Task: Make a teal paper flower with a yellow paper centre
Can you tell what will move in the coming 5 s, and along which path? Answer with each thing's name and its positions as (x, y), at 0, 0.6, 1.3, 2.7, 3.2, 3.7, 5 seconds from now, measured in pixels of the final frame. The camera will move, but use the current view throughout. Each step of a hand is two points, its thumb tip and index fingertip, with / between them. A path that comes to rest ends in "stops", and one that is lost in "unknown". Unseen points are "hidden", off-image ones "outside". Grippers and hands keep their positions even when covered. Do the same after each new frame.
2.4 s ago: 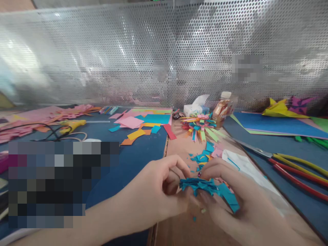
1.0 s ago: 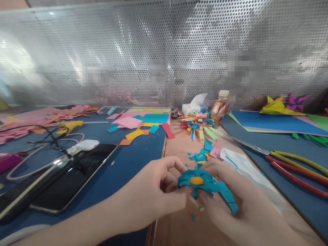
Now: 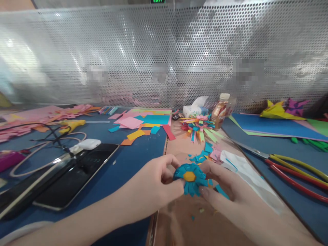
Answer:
teal paper flower with yellow centre: (190, 178) (193, 172) (195, 183) (195, 195) (193, 189) (194, 188) (202, 212)
left hand: (187, 183)/(184, 179) (193, 193)/(195, 182) (185, 200)/(189, 191) (188, 209)/(192, 197) (184, 208)/(190, 196) (187, 196)/(183, 190) (196, 230)/(190, 205)
right hand: (200, 183)/(191, 181) (196, 176)/(191, 177) (207, 192)/(200, 184) (211, 202)/(203, 194) (207, 196)/(198, 185) (206, 191)/(199, 196) unknown

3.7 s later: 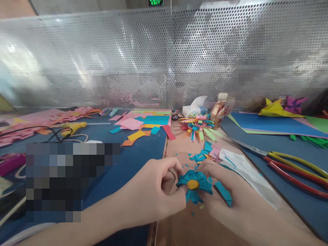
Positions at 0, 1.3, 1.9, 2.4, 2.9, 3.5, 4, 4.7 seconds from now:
teal paper flower with yellow centre: (193, 184) (201, 207) (199, 197) (197, 185) (196, 190) (197, 188) stops
left hand: (186, 192)/(182, 186) (195, 223)/(189, 200) (186, 217)/(189, 198) (191, 206)/(190, 186) (184, 201)/(189, 190) (179, 199)/(185, 188) (182, 200)/(185, 189) (184, 197)/(183, 189)

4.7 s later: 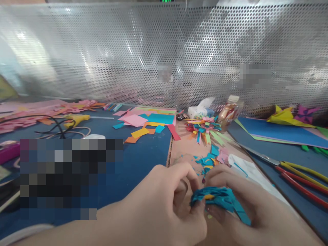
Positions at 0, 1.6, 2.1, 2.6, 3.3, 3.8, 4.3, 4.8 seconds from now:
teal paper flower with yellow centre: (211, 197) (221, 185) (222, 185) (208, 177) (207, 187) (209, 187) stops
left hand: (195, 205)/(194, 196) (209, 210)/(207, 189) (208, 206)/(206, 193) (190, 186)/(191, 193) (194, 194)/(192, 196) (199, 200)/(200, 199) (201, 201)/(197, 197) (202, 199)/(196, 198)

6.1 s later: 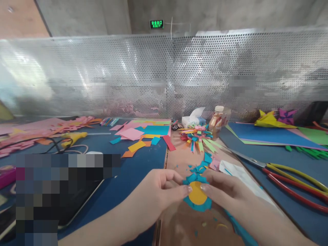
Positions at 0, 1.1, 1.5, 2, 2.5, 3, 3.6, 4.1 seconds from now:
teal paper flower with yellow centre: (198, 193) (195, 191) (197, 190) (197, 188) (194, 188) (196, 188) (196, 184) (194, 188)
left hand: (193, 187)/(187, 192) (191, 191)/(184, 192) (193, 189)/(183, 190) (195, 185)/(183, 186) (192, 184)/(183, 187) (191, 187)/(180, 185) (187, 177)/(187, 173) (189, 185)/(185, 171)
right hand: (198, 181)/(196, 190) (197, 184)/(203, 197) (200, 184)/(203, 196) (198, 180)/(204, 191) (197, 190)/(190, 188) (197, 188)/(206, 201) (206, 190)/(210, 203) (220, 202)/(200, 194)

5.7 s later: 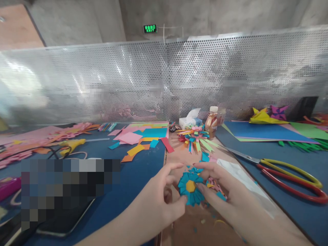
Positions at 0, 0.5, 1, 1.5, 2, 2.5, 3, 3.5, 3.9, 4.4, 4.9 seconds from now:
teal paper flower with yellow centre: (191, 187) (191, 186) (189, 182) (188, 182) (187, 180) (191, 184) (193, 189) (198, 196) (198, 195) (196, 190) (196, 192)
left hand: (186, 198)/(185, 169) (184, 196)/(183, 169) (184, 192)/(181, 166) (186, 198)/(184, 169) (186, 196)/(183, 167) (186, 200)/(186, 172) (188, 203)/(191, 180) (189, 210)/(195, 201) (190, 209)/(193, 200) (186, 204)/(189, 197) (187, 202)/(187, 199)
right hand: (200, 181)/(193, 170) (201, 181)/(193, 169) (200, 187)/(192, 170) (197, 185)/(190, 169) (199, 181)/(191, 169) (193, 194)/(185, 172) (195, 182)/(185, 181) (198, 191)/(196, 196) (199, 191)/(191, 194) (197, 192)/(186, 192) (199, 199)/(186, 194)

